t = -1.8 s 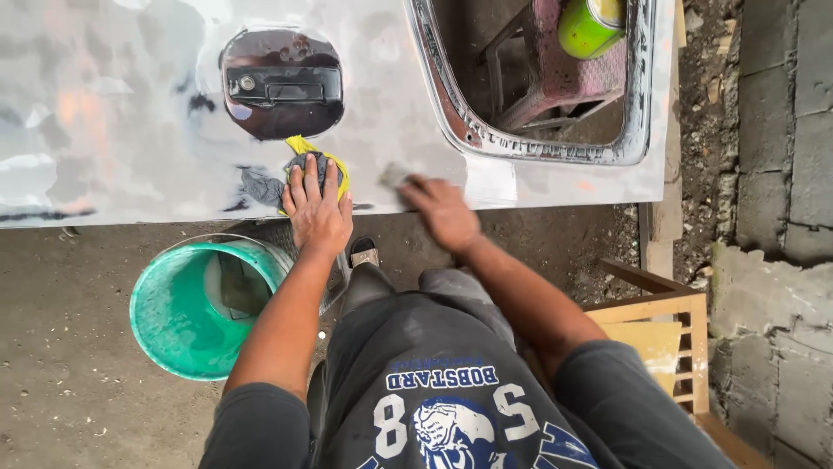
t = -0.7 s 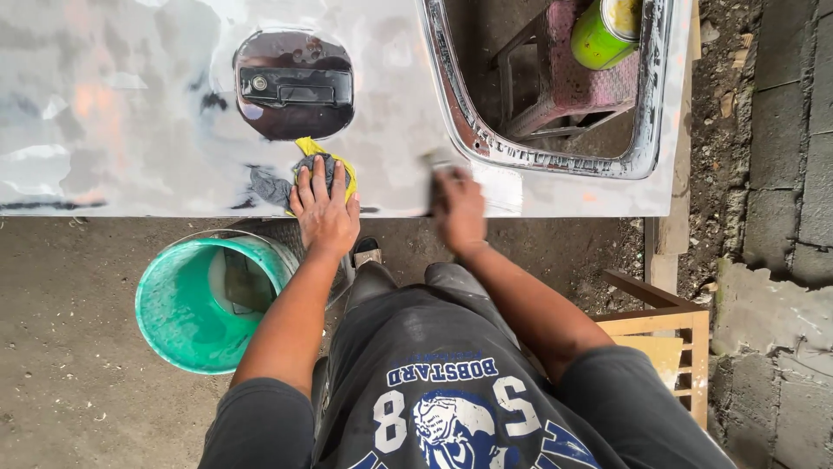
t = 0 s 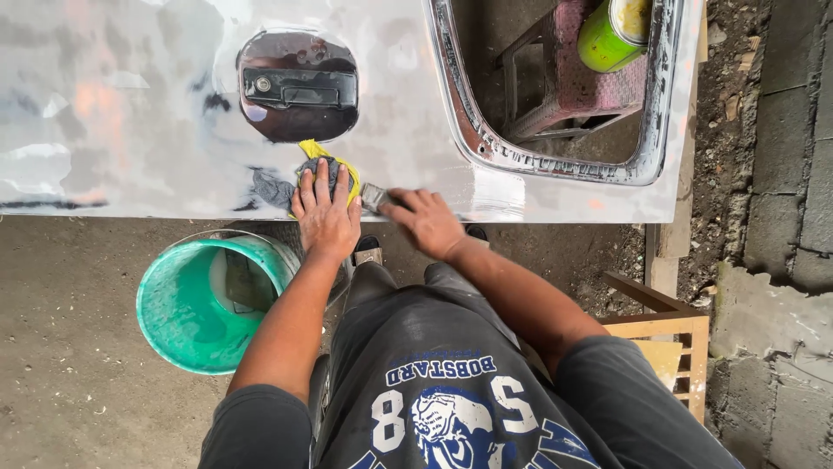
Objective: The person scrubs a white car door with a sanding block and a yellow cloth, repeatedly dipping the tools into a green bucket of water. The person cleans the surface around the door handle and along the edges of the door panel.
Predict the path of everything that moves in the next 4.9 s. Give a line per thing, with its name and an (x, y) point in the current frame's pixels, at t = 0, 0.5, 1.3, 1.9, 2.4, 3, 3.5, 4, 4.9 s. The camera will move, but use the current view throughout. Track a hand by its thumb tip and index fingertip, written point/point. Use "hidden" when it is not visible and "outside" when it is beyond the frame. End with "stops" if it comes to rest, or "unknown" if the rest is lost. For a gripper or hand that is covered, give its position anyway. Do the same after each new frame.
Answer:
yellow and gray cloth: (312, 179) (270, 171) (270, 167) (306, 156) (228, 121) (300, 125) (330, 135) (294, 135) (295, 133)
sanding block: (384, 202) (358, 199) (400, 147) (382, 152) (348, 166) (433, 134) (413, 142) (379, 124) (406, 97)
left hand: (356, 199)/(340, 166) (316, 189)/(291, 154) (311, 191)/(301, 154) (347, 179)/(327, 142) (279, 151)/(255, 110) (322, 155)/(308, 120) (363, 163)/(354, 124) (342, 151)/(328, 115) (339, 148)/(328, 113)
right hand: (405, 218)/(384, 203) (374, 221)/(360, 203) (405, 171)/(400, 145) (400, 179)/(390, 152) (372, 183)/(361, 155) (439, 162)/(433, 135) (418, 170)/(413, 143) (390, 154)/(380, 121) (411, 130)/(406, 103)

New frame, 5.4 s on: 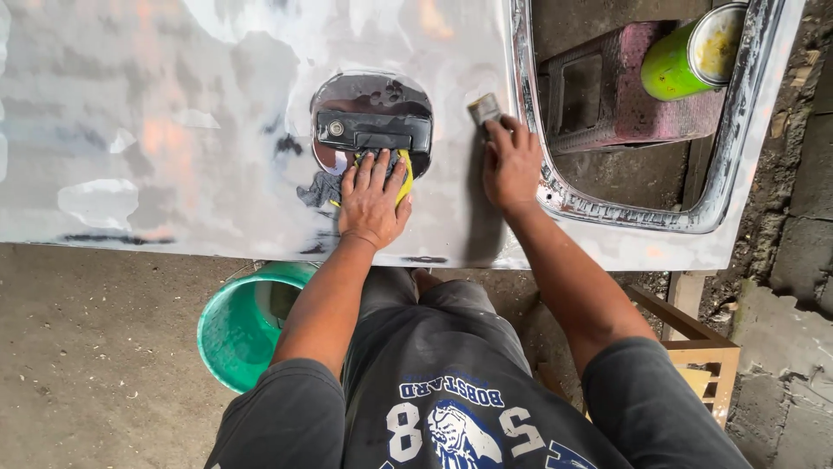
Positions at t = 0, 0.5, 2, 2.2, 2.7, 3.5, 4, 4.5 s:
sanding block: (488, 120) (485, 153) (448, 153) (449, 231) (453, 234) (492, 192) (552, 208) (532, 216)
left hand: (408, 198)/(401, 160) (427, 200)/(419, 150) (411, 192)/(411, 149) stops
right hand: (493, 147)/(490, 123) (487, 183)/(483, 160) (457, 183)/(447, 156) (475, 244)/(458, 224) (474, 255)/(458, 236) (495, 219)/(494, 194) (541, 236)/(547, 211) (534, 246)/(539, 216)

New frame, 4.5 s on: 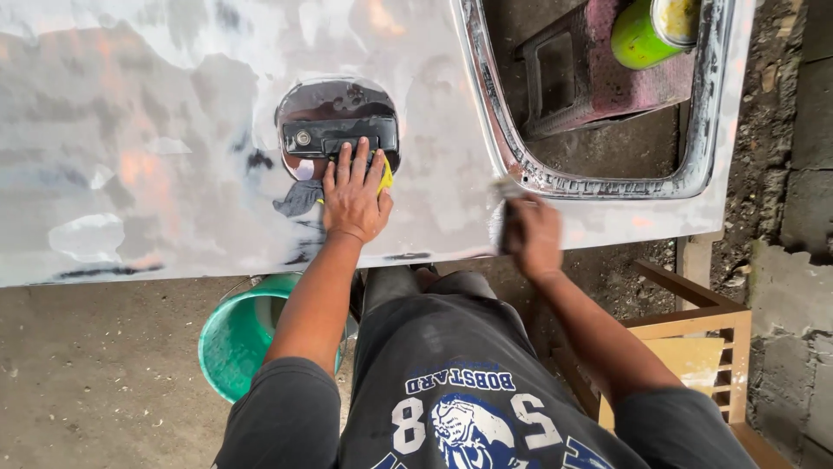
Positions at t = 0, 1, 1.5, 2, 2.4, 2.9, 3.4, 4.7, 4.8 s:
yellow and gray cloth: (338, 188) (336, 187) (333, 186) (336, 187) (337, 188) (386, 211) (324, 220) (411, 196) (413, 196)
sanding block: (509, 201) (426, 220) (415, 232) (404, 221) (407, 206) (535, 193) (440, 229) (512, 225) (597, 213)
left hand: (387, 192)/(380, 152) (386, 191)/(379, 150) (384, 191)/(377, 151) (385, 191)/(377, 151) (385, 191)/(378, 151) (417, 250)/(413, 213) (377, 236)/(348, 204) (439, 229)/(433, 194) (439, 230)/(433, 195)
right hand: (516, 231)/(516, 199) (447, 237)/(430, 219) (436, 253)/(420, 236) (429, 239)/(407, 220) (416, 235)/(403, 206) (526, 214)/(533, 192) (455, 256)/(445, 232) (527, 244)/(516, 225) (593, 223)/(591, 211)

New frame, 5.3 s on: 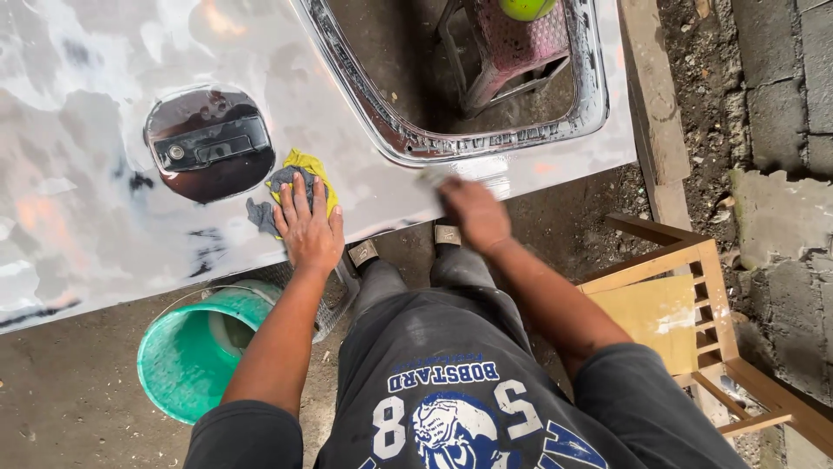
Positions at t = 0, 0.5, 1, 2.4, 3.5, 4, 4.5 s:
yellow and gray cloth: (298, 186) (328, 187) (326, 187) (324, 190) (471, 168) (329, 195) (288, 210)
sanding block: (439, 185) (407, 202) (397, 205) (464, 171) (552, 152) (540, 152) (394, 204)
left hand: (338, 210)/(316, 180) (373, 207)/(355, 175) (373, 209)/(355, 176) (367, 219)/(358, 186) (507, 202)/(509, 165) (364, 223)/(349, 188) (327, 239)/(311, 206)
right hand: (458, 205)/(441, 182) (428, 223)/(408, 204) (427, 217)/(413, 196) (476, 191)/(465, 178) (547, 170)/(555, 154) (531, 172)/(541, 155) (413, 219)/(396, 202)

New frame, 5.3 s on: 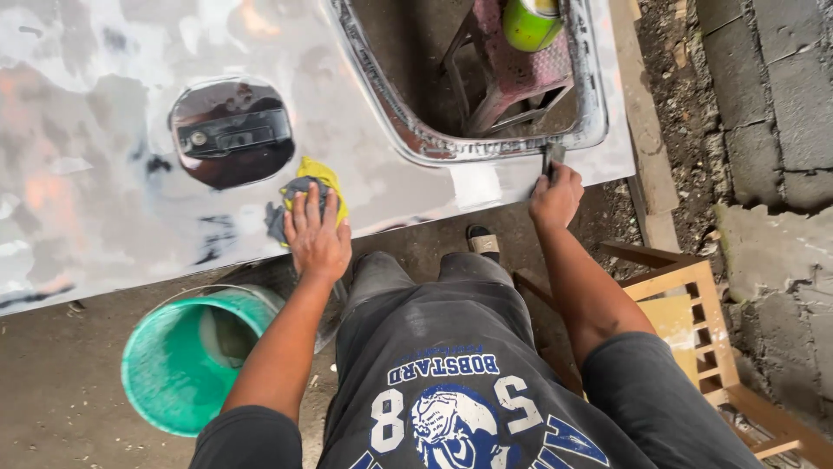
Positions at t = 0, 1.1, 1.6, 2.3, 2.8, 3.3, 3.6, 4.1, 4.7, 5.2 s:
sanding block: (553, 163) (448, 188) (450, 182) (458, 175) (559, 166) (398, 195) (555, 167) (429, 184) (387, 210) (451, 185)
left hand: (346, 222)/(331, 191) (362, 229)/(345, 198) stops
right hand: (535, 178)/(544, 162) (468, 208)/(450, 190) (459, 204)/(452, 183) (466, 199)/(457, 181) (544, 187)/(546, 172) (419, 216)/(401, 196) (548, 184)/(553, 166) (448, 208)/(432, 185) (410, 231)/(392, 212) (470, 204)/(457, 196)

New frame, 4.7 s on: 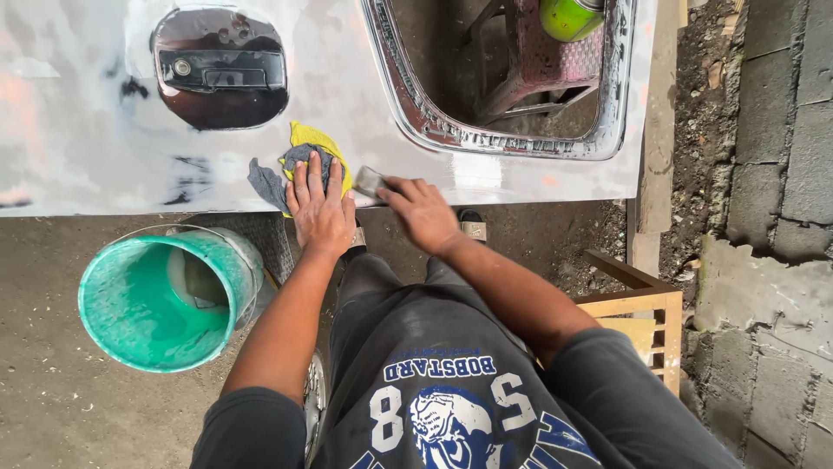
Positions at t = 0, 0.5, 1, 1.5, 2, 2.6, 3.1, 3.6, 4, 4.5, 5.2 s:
yellow and gray cloth: (305, 165) (303, 164) (304, 167) (299, 163) (300, 158) (314, 160) (522, 163) (321, 142) (277, 157) stops
sanding block: (376, 186) (448, 173) (525, 173) (428, 152) (334, 145) (422, 169) (579, 163) (508, 166) (385, 168) (333, 147) (335, 143)
left hand: (351, 196)/(335, 160) (351, 195)/(335, 159) (351, 195)/(335, 160) (338, 200)/(331, 163) (333, 204)/(329, 164) (364, 190)/(347, 151) (539, 207)/(552, 174) (357, 174)/(346, 136) (308, 196)/(303, 158) (310, 193)/(302, 156) (314, 192)/(302, 154)
right hand: (396, 212)/(381, 190) (463, 196)/(451, 185) (524, 198)/(525, 178) (439, 184)/(429, 154) (348, 182)/(339, 153) (433, 199)/(426, 171) (571, 182)/(583, 165) (505, 189)/(513, 168) (404, 191)/(389, 166) (361, 174)/(350, 142) (352, 168)/(345, 142)

